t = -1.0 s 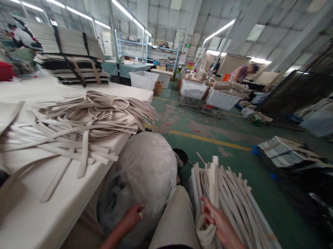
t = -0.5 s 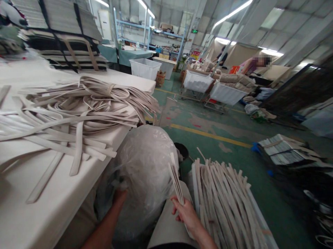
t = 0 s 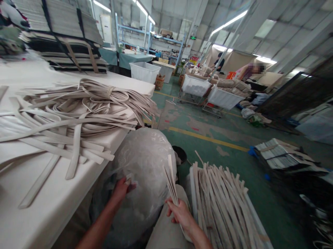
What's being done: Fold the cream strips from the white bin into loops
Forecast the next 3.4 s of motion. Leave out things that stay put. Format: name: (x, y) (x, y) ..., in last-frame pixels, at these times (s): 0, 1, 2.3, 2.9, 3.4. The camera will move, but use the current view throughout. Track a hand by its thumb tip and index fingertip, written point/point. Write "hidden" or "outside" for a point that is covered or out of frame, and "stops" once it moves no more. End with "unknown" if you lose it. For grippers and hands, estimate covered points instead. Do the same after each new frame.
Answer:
bunch of cream strips: (174, 196) (150, 178) (156, 164) (169, 202) (161, 203)
clear plastic sleeve: (129, 182) (141, 184) (147, 185) (129, 188) (125, 188)
left hand: (134, 178)/(133, 179) (132, 192)/(134, 195) (145, 216)/(144, 228) (130, 185)/(136, 185) (129, 185)/(135, 184)
right hand: (166, 198)/(166, 201) (141, 188)/(144, 188) (148, 166)/(151, 170) (163, 200)/(166, 207) (165, 210)/(167, 214)

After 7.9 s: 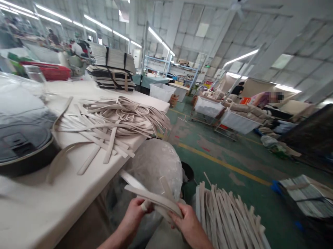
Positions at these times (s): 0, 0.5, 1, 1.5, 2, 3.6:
bunch of cream strips: (161, 202) (165, 202) (168, 205) (161, 203) (160, 204) (249, 226)
clear plastic sleeve: (130, 181) (137, 182) (140, 186) (143, 187) (143, 187) (166, 219)
left hand: (154, 200)/(153, 208) (164, 205)/(166, 220) (161, 202)/(160, 206) (162, 203)/(159, 208) (161, 205)/(160, 208) (142, 192)/(143, 191)

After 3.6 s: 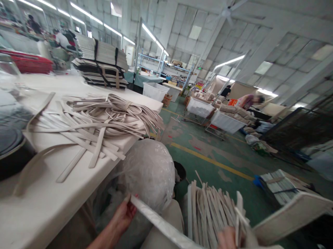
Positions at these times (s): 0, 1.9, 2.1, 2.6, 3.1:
bunch of cream strips: (239, 225) (174, 191) (174, 192) (185, 187) (176, 193)
clear plastic sleeve: (159, 223) (160, 204) (163, 202) (166, 207) (159, 207)
left hand: (133, 196)/(135, 195) (165, 215)/(164, 216) (167, 208)/(163, 217) (160, 223)/(154, 233) (155, 226)/(151, 224)
right hand: (229, 230)/(216, 244) (165, 195)/(167, 202) (167, 196)/(169, 201) (183, 190)/(183, 197) (173, 196)/(172, 198)

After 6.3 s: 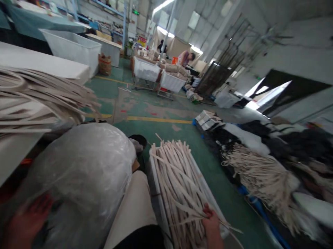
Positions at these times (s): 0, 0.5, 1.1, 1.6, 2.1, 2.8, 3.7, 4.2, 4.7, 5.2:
bunch of cream strips: hidden hidden (189, 188) (141, 185) (140, 181) (87, 199) (103, 221) (91, 221) (116, 211) (107, 216)
clear plastic sleeve: hidden hidden hidden hidden (82, 193) (80, 224) (59, 212) (47, 215) (35, 218) (4, 222)

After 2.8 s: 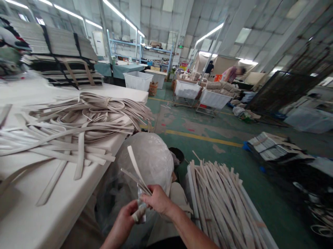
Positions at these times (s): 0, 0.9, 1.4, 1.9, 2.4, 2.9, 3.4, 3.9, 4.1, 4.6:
bunch of cream strips: (146, 188) (155, 211) (147, 206) (164, 208) (160, 207) (168, 209) (170, 213) (180, 214) (171, 203) (161, 218)
clear plastic sleeve: (142, 204) (128, 190) (125, 188) (118, 187) (114, 181) (117, 194) (111, 190) (108, 191) (120, 199) (133, 196)
left hand: (147, 209)/(146, 209) (127, 188)/(129, 188) (135, 192)/(137, 194) (128, 188)/(128, 189) (132, 189)/(132, 189) (147, 192)/(144, 194) (134, 188)/(134, 190) (130, 192)/(129, 190) (143, 205)/(144, 201) (150, 211)/(151, 222)
right hand: (141, 198)/(141, 200) (147, 224)/(151, 241) (142, 214)/(144, 233) (161, 216)/(160, 221) (154, 217)/(155, 222) (162, 217)/(164, 231) (164, 226)/(171, 232) (183, 191)/(177, 199) (164, 206)/(160, 209) (161, 236)/(169, 241)

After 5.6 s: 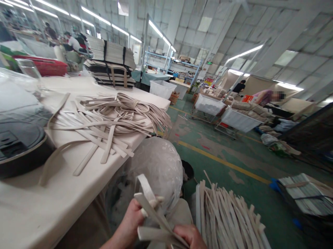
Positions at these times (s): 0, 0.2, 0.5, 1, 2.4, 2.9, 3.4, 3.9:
bunch of cream strips: (164, 227) (161, 224) (163, 221) (168, 218) (206, 224) (168, 198) (171, 191) (177, 185)
clear plastic sleeve: (146, 187) (150, 189) (142, 183) (144, 186) (146, 211) (157, 197) (157, 186) (163, 206)
left hand: (159, 203)/(162, 204) (164, 212)/(167, 216) (156, 201)/(159, 202) (157, 198)/(159, 206) (145, 191)/(147, 187) (159, 199)/(165, 201) (163, 195)/(162, 204) (168, 211)/(169, 213)
right hand: (165, 248)/outside (163, 235)/(166, 244) (162, 236)/(161, 245) (159, 227)/(159, 245) unknown

